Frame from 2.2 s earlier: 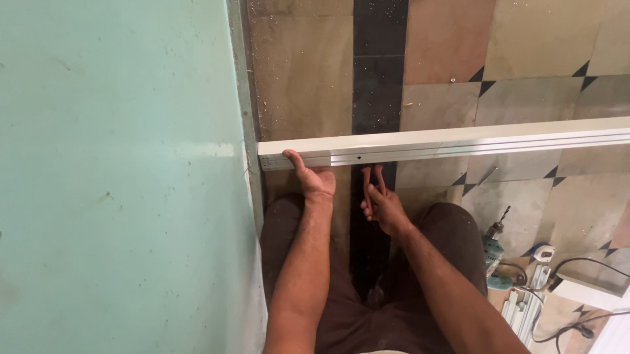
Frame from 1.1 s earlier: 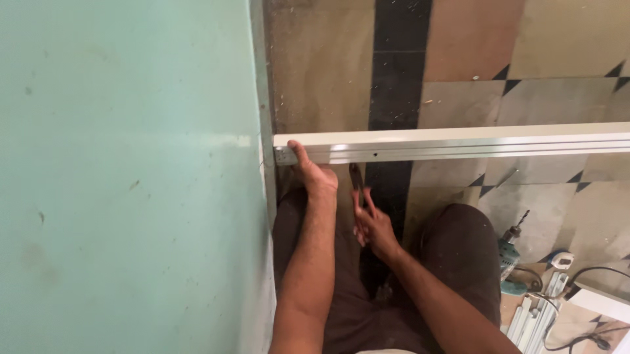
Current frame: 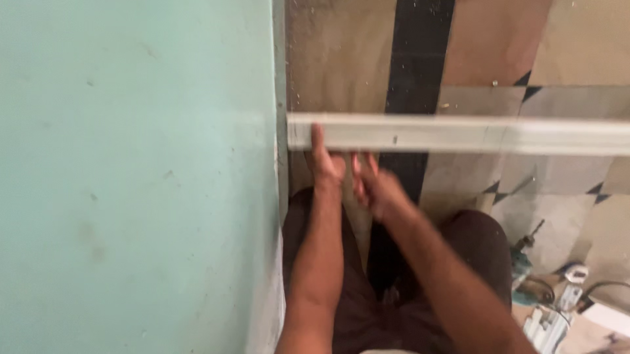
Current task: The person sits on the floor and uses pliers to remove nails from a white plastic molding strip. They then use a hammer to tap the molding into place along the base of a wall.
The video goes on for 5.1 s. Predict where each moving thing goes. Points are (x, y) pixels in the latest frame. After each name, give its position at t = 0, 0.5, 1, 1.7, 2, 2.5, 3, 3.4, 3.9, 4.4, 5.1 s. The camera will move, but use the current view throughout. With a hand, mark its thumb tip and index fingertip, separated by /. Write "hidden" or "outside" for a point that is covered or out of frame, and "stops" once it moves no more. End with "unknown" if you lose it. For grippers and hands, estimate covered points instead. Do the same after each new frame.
long white molding strip: (458, 134) (439, 52) (436, 38) (411, 42) stops
red-handled pliers: (363, 165) (362, 190) (370, 181) (366, 158) (370, 159) (393, 152) (372, 169) (375, 167) (394, 149) (369, 170) (370, 173)
left hand: (316, 127)/(313, 120) (299, 52)/(289, 43) (293, 37)/(301, 44) (363, 153)/(359, 153) (362, 157)/(359, 155) (312, 116)/(306, 104) (313, 113)/(305, 102) stops
right hand: (357, 165)/(358, 172) (364, 209)/(360, 210) (379, 200)/(371, 196) (371, 174)/(356, 168) (364, 174)/(353, 183) (408, 158)/(420, 165) (375, 189)/(355, 178) (377, 184)/(363, 185) (398, 153)/(411, 168) (372, 188)/(355, 177) (366, 179)/(357, 177)

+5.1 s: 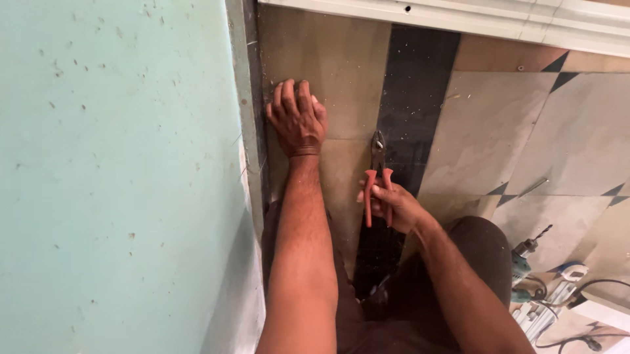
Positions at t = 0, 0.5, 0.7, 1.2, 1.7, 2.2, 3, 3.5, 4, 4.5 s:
red-handled pliers: (379, 177) (375, 172) (373, 169) (405, 156) (378, 181) (373, 182) (385, 193) (397, 206) (389, 210) (390, 207)
left hand: (312, 97)/(303, 81) (311, 98)/(302, 81) (312, 96)/(303, 79) (311, 99)/(302, 82) (333, 124)/(317, 111) (369, 165)/(365, 186) (340, 161)/(342, 168) (330, 108)/(314, 101) (332, 109)/(314, 101) (328, 112)/(311, 104)
right hand: (374, 186)/(362, 179) (376, 192)/(355, 171) (374, 194)/(352, 182) (417, 167)/(425, 180) (385, 205)/(366, 183) (375, 200)/(360, 202) (391, 210)/(385, 212) (403, 226)/(414, 221) (399, 231)/(381, 220) (401, 231)/(373, 220)

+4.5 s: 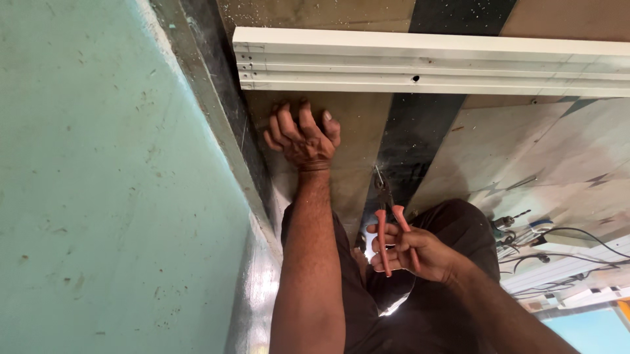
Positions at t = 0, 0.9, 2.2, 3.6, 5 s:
red-handled pliers: (390, 216) (404, 206) (443, 234) (484, 351) (470, 340)
left hand: (324, 112)/(303, 102) (322, 115)/(301, 105) (317, 97)/(294, 84) (259, 260)/(235, 231) (250, 326)/(222, 283)
right hand: (398, 249)/(371, 225) (411, 231)/(418, 220) (441, 262)/(417, 230) outside/(440, 343) (458, 348)/(448, 327)

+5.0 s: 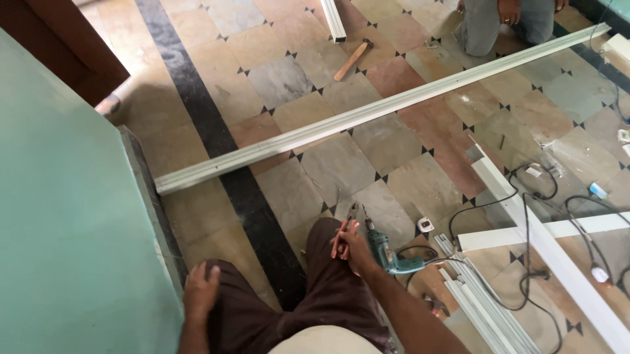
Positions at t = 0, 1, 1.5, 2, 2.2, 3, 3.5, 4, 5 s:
red-handled pliers: (348, 227) (361, 232) (411, 204) (339, 234) (342, 233) (349, 229) (356, 228) (447, 173) (340, 241)
left hand: (220, 266)/(206, 261) (232, 271)/(210, 262) (240, 266)/(214, 253) (229, 268)/(209, 259) stops
right hand: (342, 233)/(336, 232) (358, 232)/(350, 232) (398, 211)/(394, 202) (334, 247)/(332, 247) (336, 246)/(332, 246) (341, 238)/(335, 246) (350, 232)/(345, 233) (435, 178)/(432, 176) (336, 254)/(332, 256)

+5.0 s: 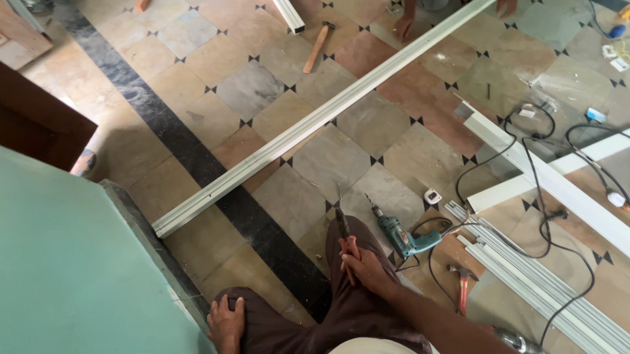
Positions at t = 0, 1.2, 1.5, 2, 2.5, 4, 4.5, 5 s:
red-handled pliers: (348, 243) (351, 232) (330, 237) (322, 240) (321, 240) (443, 259) (440, 275) (440, 275)
black and dark teal corded drill: (508, 338) (508, 338) (508, 338) (508, 338) (508, 338) (508, 338) (410, 272) (445, 265)
left hand: (241, 297)/(224, 293) (246, 292)/(228, 287) (247, 284)/(230, 279) (251, 283)/(234, 279) (251, 283)/(234, 280) (241, 285)/(226, 280) (244, 280)/(231, 274) (397, 232)/(416, 235)
right hand: (346, 257)/(343, 260) (349, 246)/(345, 248) (348, 239)/(345, 244) (351, 237)/(347, 236) (351, 237)/(347, 235) (433, 290)/(442, 276) (405, 301)/(417, 281) (467, 287)/(412, 259)

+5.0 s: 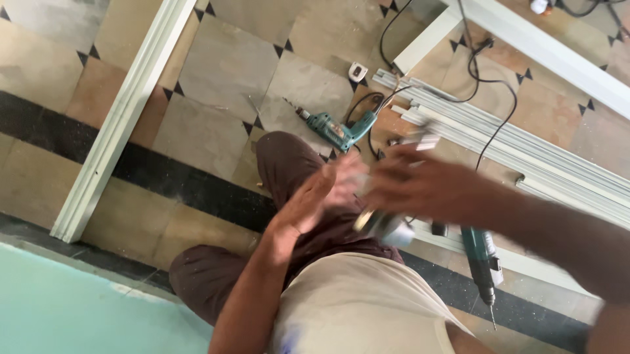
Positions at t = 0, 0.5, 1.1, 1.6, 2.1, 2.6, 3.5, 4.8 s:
black and dark teal corded drill: (389, 221) (229, 239) (84, 339) (285, 248) (304, 241) (301, 247) (293, 222) outside
left hand: (328, 171)/(351, 159) (162, 238)/(212, 192) outside/(16, 326) (254, 230)/(266, 197) (298, 216)/(302, 189) (274, 187)/(282, 192) (288, 173)/(296, 180) unknown
right hand: (414, 197)/(353, 196) (376, 217)/(368, 200) (567, 4)/outside (319, 246)/(295, 202) (326, 245)/(328, 222) (342, 247)/(318, 211) (353, 244)/(346, 225) outside

